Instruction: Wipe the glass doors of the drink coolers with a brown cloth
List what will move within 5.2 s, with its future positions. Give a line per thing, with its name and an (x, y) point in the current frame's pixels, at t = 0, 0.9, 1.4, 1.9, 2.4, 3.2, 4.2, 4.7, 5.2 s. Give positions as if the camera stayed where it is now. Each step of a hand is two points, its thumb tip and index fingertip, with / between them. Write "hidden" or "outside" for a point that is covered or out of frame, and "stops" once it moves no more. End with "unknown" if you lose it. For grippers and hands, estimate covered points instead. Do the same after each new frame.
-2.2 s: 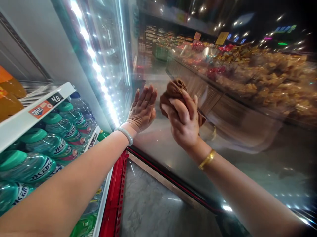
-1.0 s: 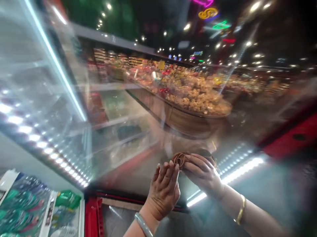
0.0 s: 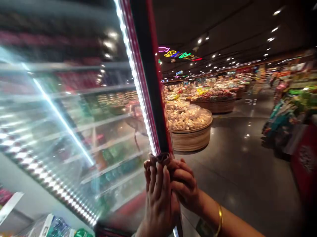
brown cloth: (162, 160) outside hidden hidden hidden hidden hidden hidden hidden
red-framed glass cooler door: (106, 118) (57, 152) hidden hidden hidden hidden hidden hidden hidden
left hand: (166, 187)/(165, 170) outside unknown
right hand: (174, 183)/(168, 185) outside unknown

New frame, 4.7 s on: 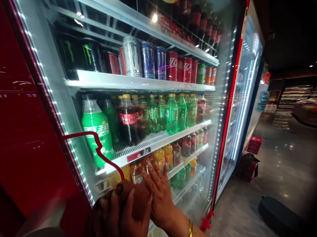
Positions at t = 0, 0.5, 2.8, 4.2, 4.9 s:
brown cloth: (130, 196) (142, 179) (162, 172) (186, 171) (189, 165)
left hand: (144, 195)/(130, 197) (154, 181)/(151, 171) (167, 172)/(168, 165) (192, 174)/(195, 169) unknown
right hand: (146, 193)/(142, 173) (158, 179)/(154, 162) (189, 157)/(185, 154) (195, 158)/(194, 152) (195, 158)/(193, 150)

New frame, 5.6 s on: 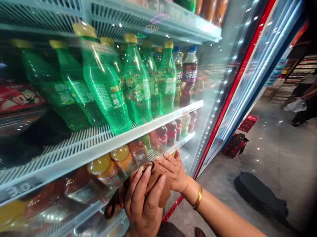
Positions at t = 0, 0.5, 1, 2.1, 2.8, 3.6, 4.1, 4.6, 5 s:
brown cloth: (146, 184) (173, 162) (180, 154) (195, 139) (194, 149) (207, 125) (209, 119) (213, 117) (208, 137)
left hand: (154, 181)/(160, 182) (175, 162)/(182, 159) (184, 156)/(189, 150) (192, 161)/(188, 148) (184, 166)/(191, 151) (194, 158)/(197, 142) (197, 146)/(198, 133) (199, 141)/(200, 129) (205, 142)/(206, 130)
right hand: (164, 171)/(153, 163) (183, 154)/(176, 149) (191, 150)/(185, 144) (196, 151)/(194, 146) (195, 152)/(193, 151) (202, 137)/(205, 132) (205, 131)/(209, 127) (210, 127)/(212, 125) (212, 138)/(211, 140)

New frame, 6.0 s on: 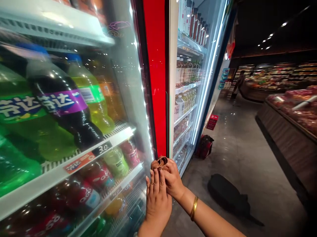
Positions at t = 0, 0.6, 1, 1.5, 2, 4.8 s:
brown cloth: (159, 164) (168, 147) (172, 147) (173, 145) (174, 143) (176, 106)
left hand: (164, 186)/(161, 172) (176, 168)/(174, 153) (178, 161)/(178, 149) (183, 161)/(180, 149) (184, 159)/(183, 146) unknown
right hand: (160, 172)/(157, 169) (172, 154)/(169, 151) (176, 150)/(174, 149) (179, 150)/(177, 142) (178, 152)/(174, 150) (185, 116)/(182, 112)

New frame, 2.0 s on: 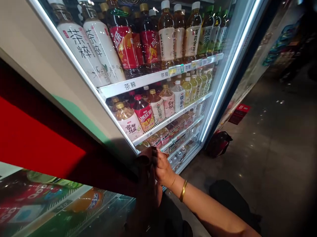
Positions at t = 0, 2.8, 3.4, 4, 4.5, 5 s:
brown cloth: (147, 156) (115, 115) (121, 94) (100, 48) hidden hidden
right hand: (151, 168)/(145, 166) (138, 133)/(124, 129) (138, 114)/(121, 108) (96, 51)/(66, 10) unknown

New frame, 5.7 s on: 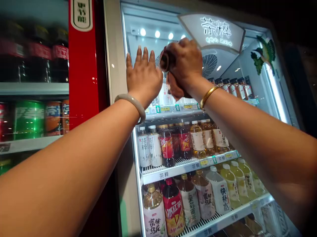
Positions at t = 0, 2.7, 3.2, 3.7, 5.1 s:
brown cloth: (171, 71) hidden hidden (194, 75) (188, 77)
left hand: (158, 69)/(152, 51) (163, 67)/(158, 58) (160, 68)/(159, 62) (162, 68)/(157, 51) (169, 66)/(159, 50)

